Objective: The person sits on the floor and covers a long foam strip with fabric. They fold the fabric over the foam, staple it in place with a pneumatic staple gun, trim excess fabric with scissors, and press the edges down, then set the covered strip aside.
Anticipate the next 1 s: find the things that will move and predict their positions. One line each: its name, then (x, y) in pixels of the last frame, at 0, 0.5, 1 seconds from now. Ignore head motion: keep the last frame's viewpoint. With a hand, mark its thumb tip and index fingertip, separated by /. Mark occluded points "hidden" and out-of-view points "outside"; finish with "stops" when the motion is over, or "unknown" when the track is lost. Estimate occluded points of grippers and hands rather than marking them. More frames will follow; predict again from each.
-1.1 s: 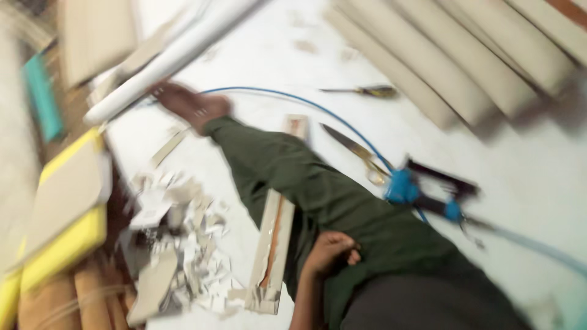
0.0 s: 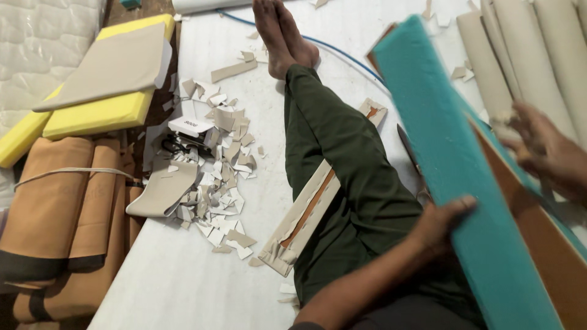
teal foam strips with brown board backing: (468, 188) (437, 164) (438, 155)
left hand: (464, 201)/(467, 188) (438, 158)/(428, 144) (397, 166)/(388, 149)
right hand: (497, 167)/(516, 115) (487, 263)/(503, 223) (470, 223)/(455, 208)

